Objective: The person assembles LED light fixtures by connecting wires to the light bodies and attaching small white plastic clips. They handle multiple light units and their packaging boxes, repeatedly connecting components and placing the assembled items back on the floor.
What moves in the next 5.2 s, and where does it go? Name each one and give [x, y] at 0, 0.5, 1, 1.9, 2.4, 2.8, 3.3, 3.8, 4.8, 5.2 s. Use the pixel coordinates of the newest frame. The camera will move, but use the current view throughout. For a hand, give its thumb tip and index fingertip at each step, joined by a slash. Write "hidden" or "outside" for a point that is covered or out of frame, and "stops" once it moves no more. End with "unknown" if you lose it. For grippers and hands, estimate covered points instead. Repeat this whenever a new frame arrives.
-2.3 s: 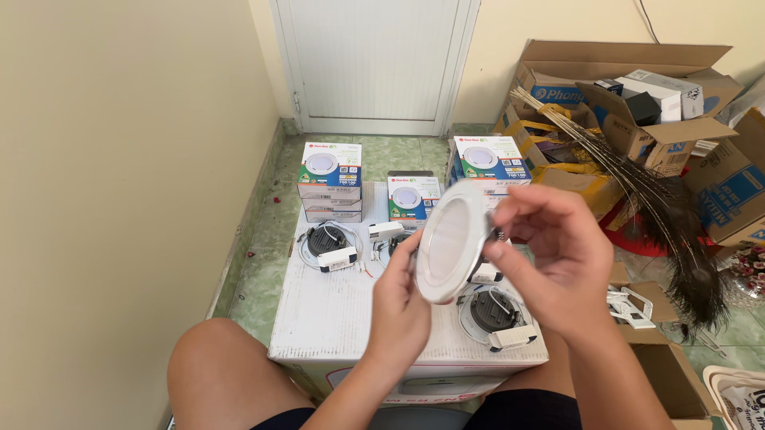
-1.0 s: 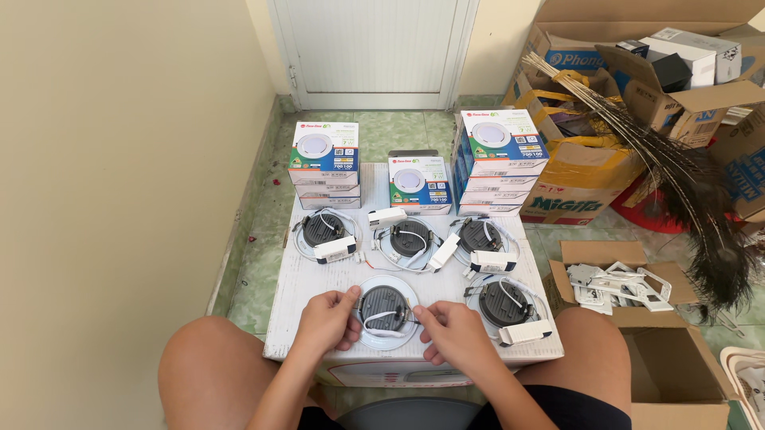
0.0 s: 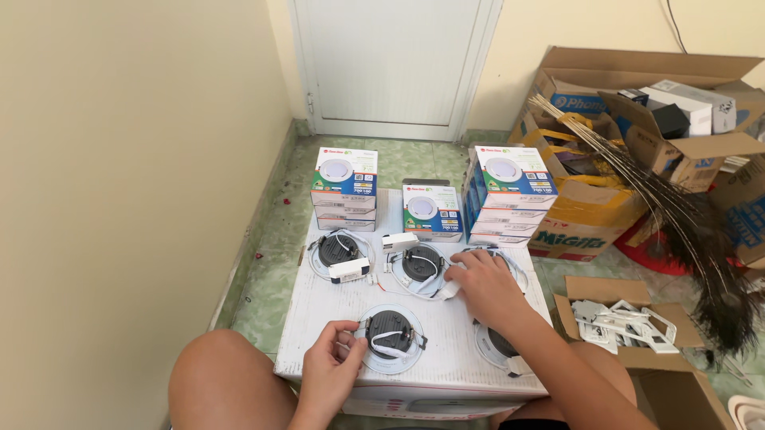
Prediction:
white LED driver with wire: [452, 288] [454, 292] [451, 306] [479, 282] [479, 280] [486, 282] stops
left hand: [362, 340]/[361, 331] [364, 336]/[363, 332] [433, 297]/[450, 290] [455, 270]/[477, 256] [461, 274]/[476, 256] [482, 286]/[484, 251] [465, 272]/[475, 252] [476, 277]/[472, 250] [472, 275]/[468, 246] [467, 273]/[466, 249]
right hand: [469, 287]/[450, 280] [459, 297]/[457, 278] [449, 342]/[463, 293] [454, 317]/[495, 274] [460, 312]/[490, 269] [492, 308]/[490, 274] [512, 299]/[483, 281] [514, 299]/[486, 282] [499, 309]/[470, 293] [507, 308]/[472, 301]

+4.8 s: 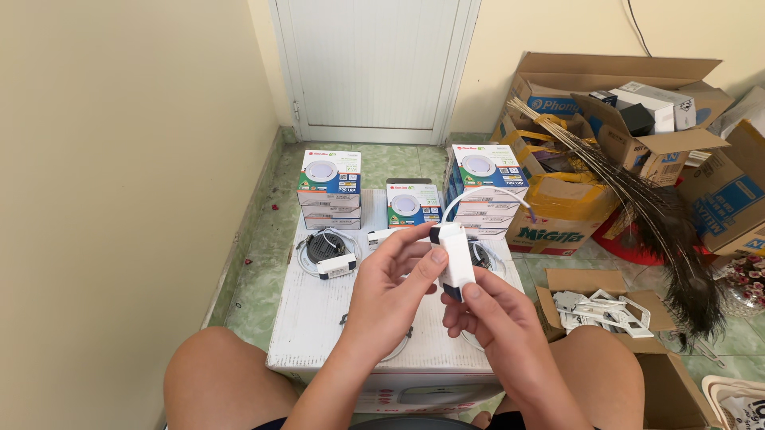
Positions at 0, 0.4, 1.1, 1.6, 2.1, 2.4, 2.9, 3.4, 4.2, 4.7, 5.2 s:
round LED downlight: [396, 344] [396, 344] [396, 344] [396, 344] [396, 344] [396, 344] [396, 344] [396, 344] [396, 344] [373, 319] [378, 325]
white LED driver with wire: [453, 260] [454, 262] [451, 268] [445, 282] [441, 285] [444, 283] [460, 287] [424, 382] [414, 367] [387, 356] [392, 360]
left hand: [442, 254]/[439, 230] [437, 253]/[438, 233] [446, 262]/[435, 235] [427, 249]/[437, 258] [425, 250]/[433, 275] [437, 272]/[428, 237] [457, 306]/[454, 272] [350, 345]/[360, 323] [331, 345]/[334, 334] [374, 385]/[365, 287] [381, 364]/[363, 298]
right hand: [469, 287]/[444, 275] [476, 286]/[446, 282] [468, 284]/[467, 252] [490, 275]/[449, 255] [483, 274]/[447, 264] [453, 301]/[450, 274] [461, 310]/[471, 328] [431, 390]/[424, 367] [416, 379]/[402, 356] [387, 368]/[396, 350] [386, 376]/[408, 315]

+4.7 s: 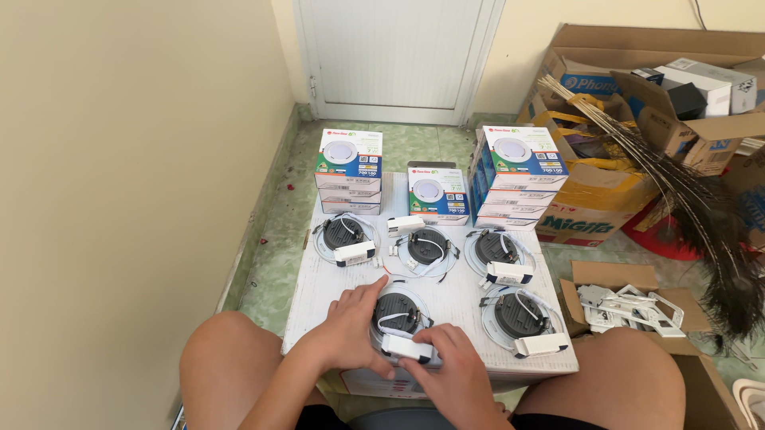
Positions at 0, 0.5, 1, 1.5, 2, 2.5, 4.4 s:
round LED downlight: [398, 318] [402, 322] [407, 319] [428, 318] [444, 326] [481, 326] [547, 370]
white LED driver with wire: [406, 349] [411, 352] [420, 341] [462, 328] [479, 329] [512, 312] [579, 365]
left hand: [393, 380]/[385, 275] [400, 358]/[382, 287] [380, 293]/[388, 285] [386, 319]/[386, 302] [398, 309]/[419, 319] [441, 332]/[447, 324] [438, 181]/[452, 166]
right hand: [406, 361]/[416, 344] [404, 369]/[428, 307] [420, 360]/[441, 302] [456, 331]/[469, 300] [476, 332]/[484, 295] [521, 324]/[511, 305] [595, 383]/[583, 368]

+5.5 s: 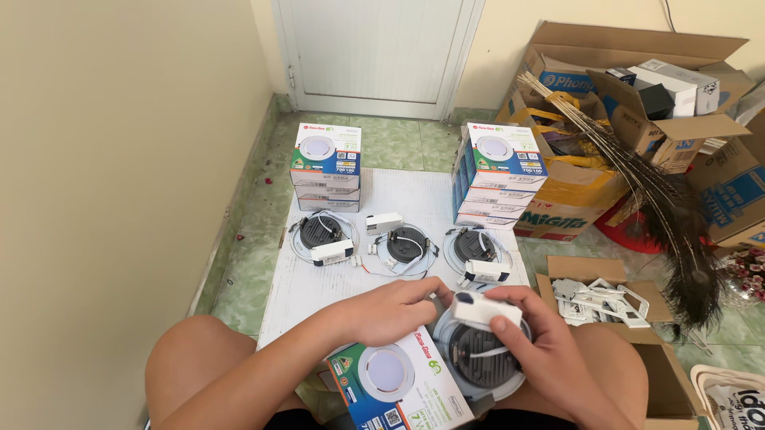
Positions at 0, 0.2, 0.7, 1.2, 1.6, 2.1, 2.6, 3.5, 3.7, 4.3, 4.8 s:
round LED downlight: [482, 352] [483, 350] [491, 368] [475, 291] [418, 256] [399, 288] [394, 295] [286, 260] [299, 278] [342, 302] [413, 275]
white LED driver with wire: [486, 311] [479, 305] [465, 330] [430, 276] [380, 264] [366, 288] [367, 297] hidden hidden hidden hidden
printed downlight packaging box: [397, 380] [402, 389] [403, 393] [427, 347] [408, 310] [395, 313] [394, 314] [286, 270] [296, 284] [334, 312] [413, 284]
small white wire connector clip: [398, 269] [398, 269] [398, 269] [398, 269] [398, 269] [398, 269] [398, 269] [398, 269] [398, 269] [432, 239] [471, 205]
left hand: [427, 308]/[448, 310] [438, 314]/[444, 318] [454, 301]/[445, 324] [427, 296]/[429, 263] [390, 284]/[382, 248] [374, 310]/[366, 281] [373, 302]/[370, 283] [266, 291]/[234, 246] [283, 309]/[258, 265] [325, 328]/[304, 281] [393, 298]/[379, 259]
right hand: [496, 319]/[486, 298] [489, 309]/[476, 293] [471, 333]/[453, 313] [507, 244]/[505, 216] [458, 280]/[467, 233] [449, 284]/[443, 279] [438, 284]/[432, 284] [453, 287]/[444, 278] [444, 284]/[434, 275] [405, 256]/[386, 258] [469, 216]/[470, 199]

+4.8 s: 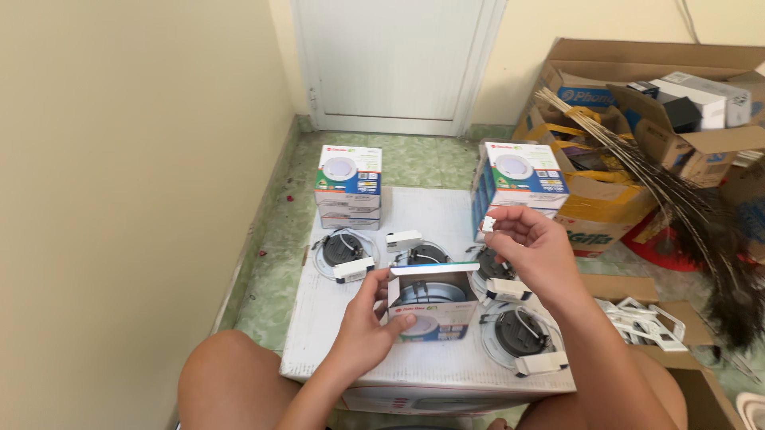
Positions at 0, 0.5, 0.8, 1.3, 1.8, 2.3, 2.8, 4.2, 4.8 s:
round LED downlight: [432, 295] [457, 307] stops
printed downlight packaging box: [433, 306] [481, 336] stops
small white wire connector clip: [489, 225] [480, 271] [472, 267] [481, 269] [491, 273] [495, 282] [490, 273] [496, 277] [496, 280]
left hand: [412, 317]/[398, 278] [415, 315]/[399, 251] [465, 290]/[470, 253] [471, 283]/[476, 257] [488, 291]/[487, 254] [487, 287]/[494, 268] [484, 287]/[488, 252] [490, 291]/[490, 262] [482, 293]/[493, 267]
right hand: [487, 236]/[488, 219] [479, 286]/[482, 264] [475, 283]/[470, 254] [485, 288]/[479, 253] [489, 290]/[490, 266] [508, 277]/[492, 277] [495, 287]/[491, 263] [503, 283]/[497, 280] [487, 297]/[488, 266]

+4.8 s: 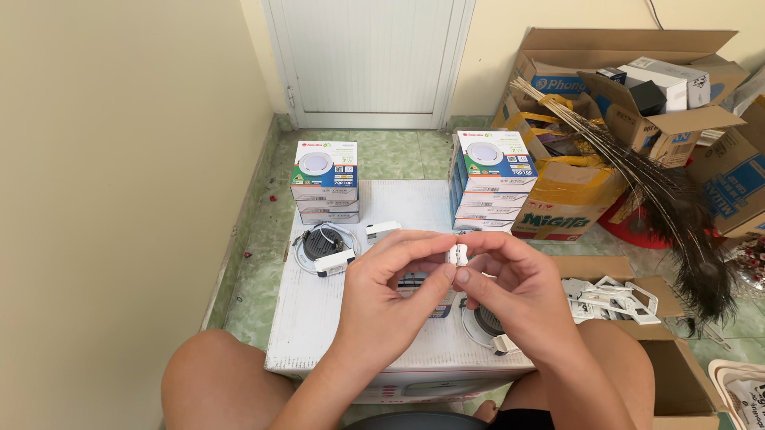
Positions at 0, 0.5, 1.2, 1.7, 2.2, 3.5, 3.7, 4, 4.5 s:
printed downlight packaging box: [434, 302] [434, 302] [434, 302] [434, 302] [434, 302] [434, 302] [415, 285] [416, 272] [414, 272]
small white wire connector clip: [458, 254] [458, 254] [455, 256] [458, 259] [461, 259] [476, 263] [446, 287] [451, 289] hidden
left hand: [447, 269]/[455, 243] [458, 271]/[454, 244] [457, 277]/[450, 244] [451, 273]/[453, 245] [448, 269]/[451, 248] [405, 278]/[395, 285] [409, 290]/[409, 272] [376, 296]/[407, 280] [368, 294]/[403, 279]
right hand: [455, 274]/[456, 245] [460, 271]/[464, 243] [460, 273]/[461, 247] [457, 277]/[463, 247] [459, 276]/[465, 248] [472, 279]/[477, 253] [446, 304]/[440, 281] [454, 303]/[453, 286] [485, 292]/[464, 277]

